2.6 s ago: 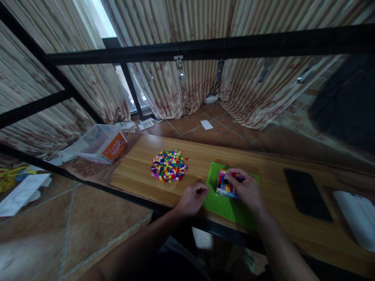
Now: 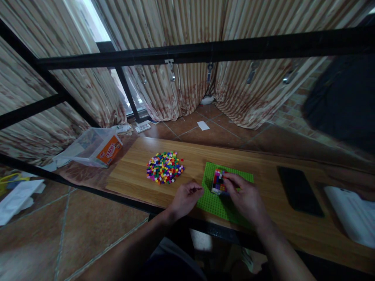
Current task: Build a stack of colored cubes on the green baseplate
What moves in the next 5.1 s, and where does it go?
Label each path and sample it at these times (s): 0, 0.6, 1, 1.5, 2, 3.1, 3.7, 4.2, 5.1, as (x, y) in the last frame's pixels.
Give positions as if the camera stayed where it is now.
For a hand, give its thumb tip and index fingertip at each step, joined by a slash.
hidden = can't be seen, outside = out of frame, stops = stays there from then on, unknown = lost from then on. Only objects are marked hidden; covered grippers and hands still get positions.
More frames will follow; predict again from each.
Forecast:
left hand: (204, 191)/(204, 195) (198, 194)/(200, 198) (198, 195)/(201, 199) (198, 195)/(201, 200) (201, 202)/(203, 198) (166, 197)/(169, 191) (141, 162)/(146, 157) stops
right hand: (225, 181)/(220, 178) (227, 176)/(224, 176) (223, 175)/(224, 172) (223, 176)/(224, 171) (237, 173)/(236, 170) (236, 180)/(237, 180) (232, 176)/(234, 176) (218, 171)/(220, 171) (218, 170)/(219, 170)

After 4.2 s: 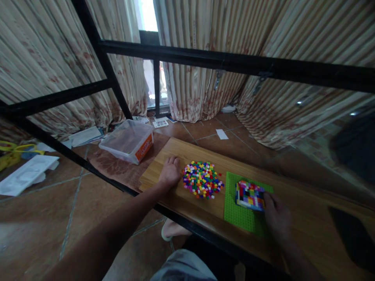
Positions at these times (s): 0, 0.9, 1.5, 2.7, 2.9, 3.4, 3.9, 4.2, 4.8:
small red cube: (221, 174) (221, 174) (221, 171) (253, 188) (252, 188) hidden hidden hidden hidden
right hand: (265, 196)/(261, 195) (271, 197)/(265, 195) (222, 173)/(220, 177) (257, 193)/(253, 191) (256, 191)/(253, 190) (252, 191)/(252, 184) (258, 193)/(260, 185) (262, 199)/(260, 195) (220, 194)/(212, 193)

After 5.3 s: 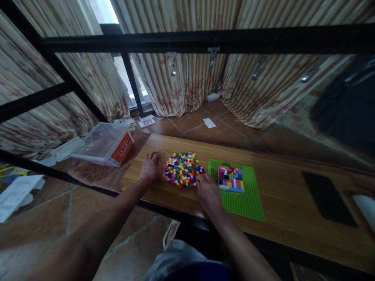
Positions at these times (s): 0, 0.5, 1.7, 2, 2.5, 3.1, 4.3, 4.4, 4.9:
small pink cube: hidden hidden hidden hidden hidden hidden (194, 183) (195, 182) (234, 181)
right hand: (200, 181)/(195, 183) (217, 185)/(210, 183) (237, 173)/(234, 170) (235, 172)/(231, 170) (240, 169)/(241, 167) (234, 168)/(233, 166) (196, 185)/(191, 186) (198, 186)/(193, 185) (236, 182)/(233, 180)

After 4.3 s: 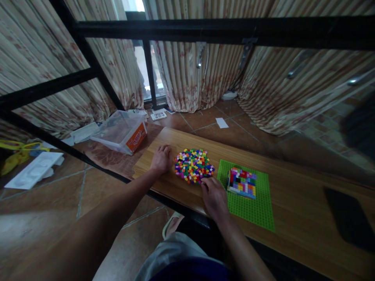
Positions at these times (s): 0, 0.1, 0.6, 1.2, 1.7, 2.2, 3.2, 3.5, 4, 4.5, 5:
small pink cube: (202, 180) (204, 180) (246, 184) (249, 176) hidden hidden hidden hidden hidden hidden hidden
small light purple cube: hidden hidden hidden hidden hidden hidden hidden hidden (207, 170) (248, 179) (252, 177)
right hand: (205, 183)/(199, 183) (207, 184)/(201, 182) (248, 186)/(245, 184) (251, 177)/(249, 176) (247, 177)/(250, 172) (246, 177)/(249, 172) (217, 166)/(211, 168) (213, 168)/(209, 170) (210, 169)/(206, 172) (248, 180)/(247, 180) (253, 179)/(252, 178)

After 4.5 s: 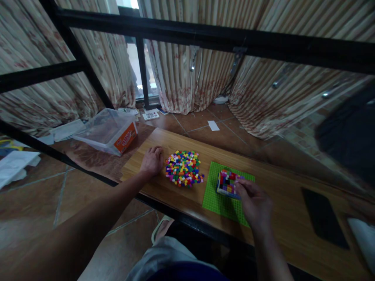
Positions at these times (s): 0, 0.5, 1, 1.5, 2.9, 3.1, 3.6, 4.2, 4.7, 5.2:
right hand: (236, 183)/(235, 182) (241, 181)/(240, 180) (238, 180)/(242, 176) (238, 180)/(240, 177) (203, 179)/(201, 181) (204, 179)/(200, 180) (224, 183)/(220, 181) (245, 183)/(242, 183) (240, 181)/(243, 177) (240, 181)/(243, 176)

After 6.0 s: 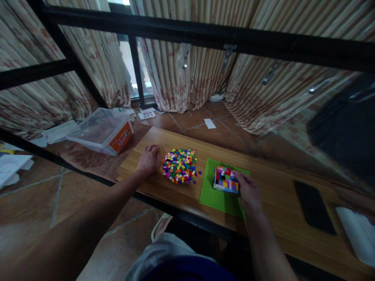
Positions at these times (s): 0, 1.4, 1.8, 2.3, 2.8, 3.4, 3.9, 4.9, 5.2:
right hand: (236, 172)/(235, 173) (211, 172)/(206, 171) (196, 174)/(191, 174) (198, 172)/(195, 172) (242, 180)/(240, 178) (241, 178)/(239, 175) (241, 177)/(240, 176) (246, 176)/(243, 177) (221, 177)/(218, 175)

